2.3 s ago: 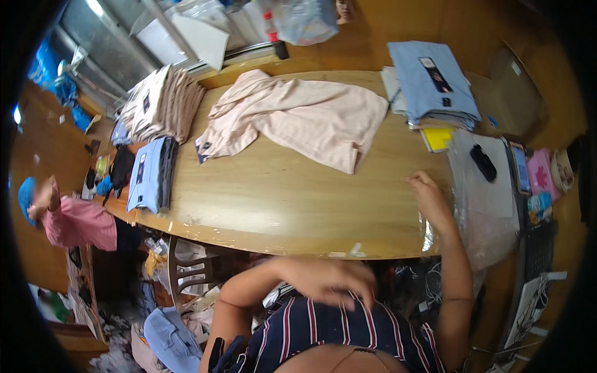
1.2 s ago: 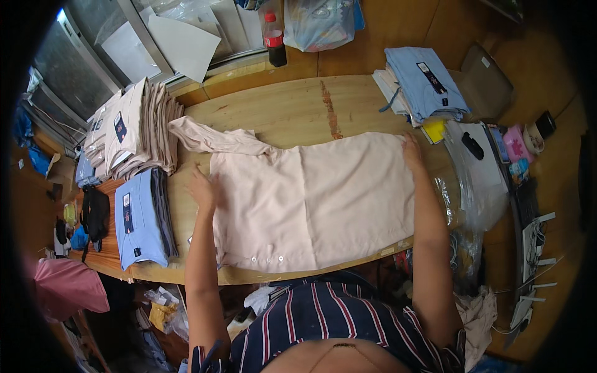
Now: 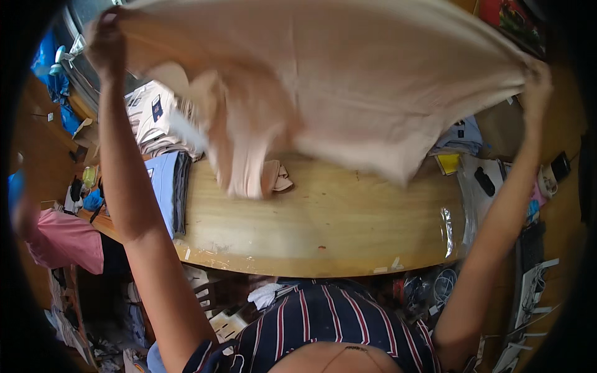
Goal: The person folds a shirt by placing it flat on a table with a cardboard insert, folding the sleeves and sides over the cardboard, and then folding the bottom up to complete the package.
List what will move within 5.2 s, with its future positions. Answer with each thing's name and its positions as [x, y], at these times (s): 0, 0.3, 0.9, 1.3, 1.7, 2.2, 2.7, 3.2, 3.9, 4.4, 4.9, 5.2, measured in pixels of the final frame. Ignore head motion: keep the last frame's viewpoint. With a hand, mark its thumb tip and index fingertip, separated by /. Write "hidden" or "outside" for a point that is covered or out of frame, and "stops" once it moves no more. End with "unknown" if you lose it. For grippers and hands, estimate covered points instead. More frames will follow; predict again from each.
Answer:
pale pink long-sleeved shirt: [317, 84] [302, 157] [323, 203] [317, 200] [320, 202] [315, 199] [318, 199] [309, 204] [310, 199] [345, 193] stops
left hand: [112, 21]/[119, 10] [127, 161]/[120, 145] [229, 254]/[221, 237] [246, 237]/[236, 222] [240, 170]/[232, 160] [229, 151]/[224, 150] [260, 113]/[253, 93] [245, 157]/[241, 144] [241, 198]/[237, 181] [239, 212]/[235, 197] [231, 211]/[224, 197] [227, 211]/[220, 199]
right hand: [526, 63]/[526, 55] [524, 196]/[523, 190] [432, 267]/[427, 264] [417, 245]/[420, 232] [406, 218]/[412, 204] [391, 158]/[397, 145] [387, 146]/[393, 133] [394, 152]/[400, 140] [409, 183]/[416, 171] [424, 205]/[424, 195] [463, 163]/[459, 161] [440, 156]/[437, 155]

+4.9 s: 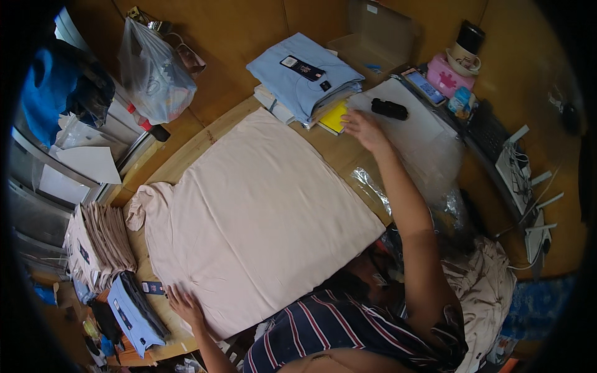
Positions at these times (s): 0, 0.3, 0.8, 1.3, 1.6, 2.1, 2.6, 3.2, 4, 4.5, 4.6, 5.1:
brown cardboard box with lid: [373, 45] [373, 45] [373, 45] [378, 47] [375, 43] [372, 55] [359, 62] stops
stack of folded shirts with light blue top: [305, 76] [305, 76] [305, 76] [305, 76] [305, 76] [305, 76] [302, 81] [308, 71] [366, 43] [371, 36] stops
left hand: [185, 293]/[173, 285] [183, 295]/[171, 288] [176, 263]/[161, 258] [238, 199]/[218, 189] [262, 175]/[245, 163] [281, 112]/[274, 117] [285, 91]/[290, 105] [293, 82]/[298, 90] [366, 42]/[366, 50] [362, 94]/[345, 92] [360, 139]/[344, 125] [240, 323]/[220, 321]
right hand: [352, 110]/[348, 108] [322, 120]/[322, 119] [422, 50]/[426, 41] [403, 27]/[414, 20] [394, 52]/[394, 40] [366, 69]/[365, 69] [329, 74]/[337, 75] [338, 67]/[340, 63] [393, 43]/[395, 47] [347, 54]/[338, 50] [324, 86]/[314, 81] [324, 67]/[321, 67]

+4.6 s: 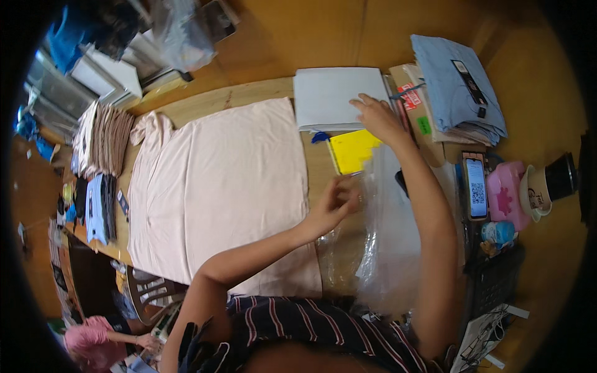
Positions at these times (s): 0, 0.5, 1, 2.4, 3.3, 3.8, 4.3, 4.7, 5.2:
thin cardboard insert sheet: [340, 96] [340, 87] [213, 196] [205, 213] [148, 226] [150, 228] [149, 226] [132, 224] [133, 240]
left hand: [353, 202]/[350, 174] [160, 270]/[148, 259] [145, 224]/[137, 211] [159, 235]/[153, 230] [146, 254]/[139, 247] [148, 255]/[142, 248] [150, 256]/[143, 248] [139, 244]/[133, 237] [161, 135]/[163, 133]
right hand: [366, 111]/[358, 100] [381, 89]/[379, 86] [201, 148]/[204, 129] [227, 215]/[237, 196] [181, 206]/[184, 180] [184, 206]/[189, 181] [186, 208]/[192, 183] [252, 146]/[257, 131] [323, 89]/[324, 83]

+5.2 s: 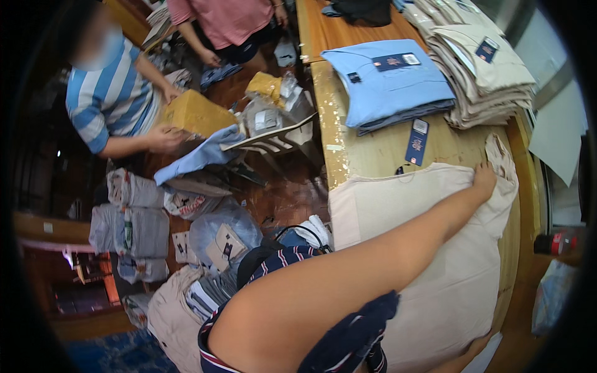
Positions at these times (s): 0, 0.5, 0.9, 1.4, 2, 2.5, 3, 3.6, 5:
pale pink long-sleeved shirt: [429, 261] [417, 279] [396, 278] [394, 279] [404, 267] [394, 286] [390, 275] [392, 285] [383, 288]
left hand: [489, 179]/[488, 174] [483, 180]/[485, 182] [354, 202]/[397, 195] [353, 205]/[378, 204] [356, 210]/[390, 194] [369, 189]/[398, 195] [418, 199]/[428, 191] [396, 201]/[416, 187] [273, 211]/[302, 201]
right hand: [487, 335]/[492, 332] outside outside [432, 344]/[441, 334] [506, 263]/[513, 254] [345, 342]/[365, 336] [429, 337]/[438, 339] [410, 350]/[421, 357] outside

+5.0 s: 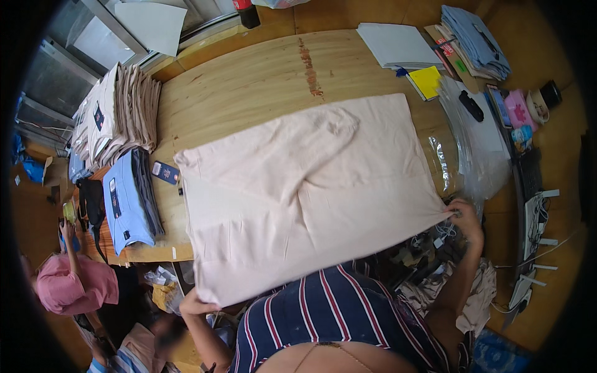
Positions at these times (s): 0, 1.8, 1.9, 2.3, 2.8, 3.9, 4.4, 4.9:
pale pink long-sleeved shirt: [303, 191] [255, 192] [255, 189] [270, 177] [259, 188] [299, 181] [287, 182] [260, 184]
left hand: [220, 306]/[214, 281] [215, 237]/[209, 232] [215, 237]/[208, 232] [210, 237]/[202, 227] [205, 232]/[199, 223] [248, 209]/[239, 187] [352, 195]/[354, 165] [280, 141]/[296, 147]
right hand: [451, 214]/[448, 209] [239, 129]/[242, 129] [243, 100]/[246, 102] [251, 78]/[260, 64] [226, 57]/[221, 52] [401, 156]/[414, 140] [401, 175]/[410, 169] [299, 202]/[288, 188]

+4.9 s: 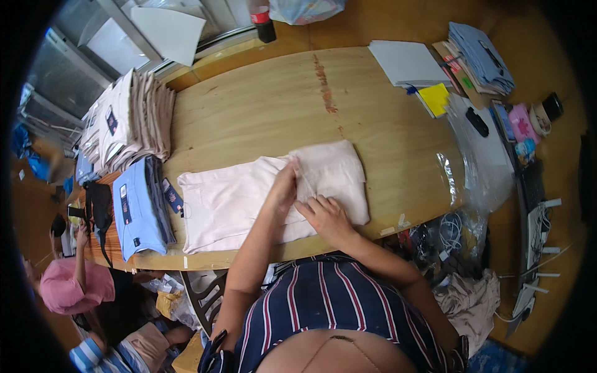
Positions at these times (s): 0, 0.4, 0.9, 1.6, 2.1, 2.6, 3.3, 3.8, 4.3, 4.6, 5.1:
pale pink long-sleeved shirt: [275, 198] [258, 197] [257, 200] [265, 202] [269, 204] [282, 206] [315, 196] stops
left hand: [295, 156]/[309, 162] [328, 183]/[318, 158] [352, 214]/[334, 189] [351, 224]/[349, 198] [335, 211]/[332, 195] [247, 240]/[238, 231] [261, 173]/[264, 167] [260, 176]/[259, 171] [252, 166]/[251, 163] [255, 168]/[256, 166] [263, 168]/[253, 169]
right hand: [313, 216]/[303, 202] [362, 179]/[356, 168] [322, 170]/[310, 153] [391, 262]/[380, 270] [359, 163]/[351, 152] [265, 162]/[269, 158] [333, 144]/[328, 142] [332, 141]/[324, 139] [325, 129]/[319, 128] [323, 128]/[318, 130] [313, 141]/[320, 131]

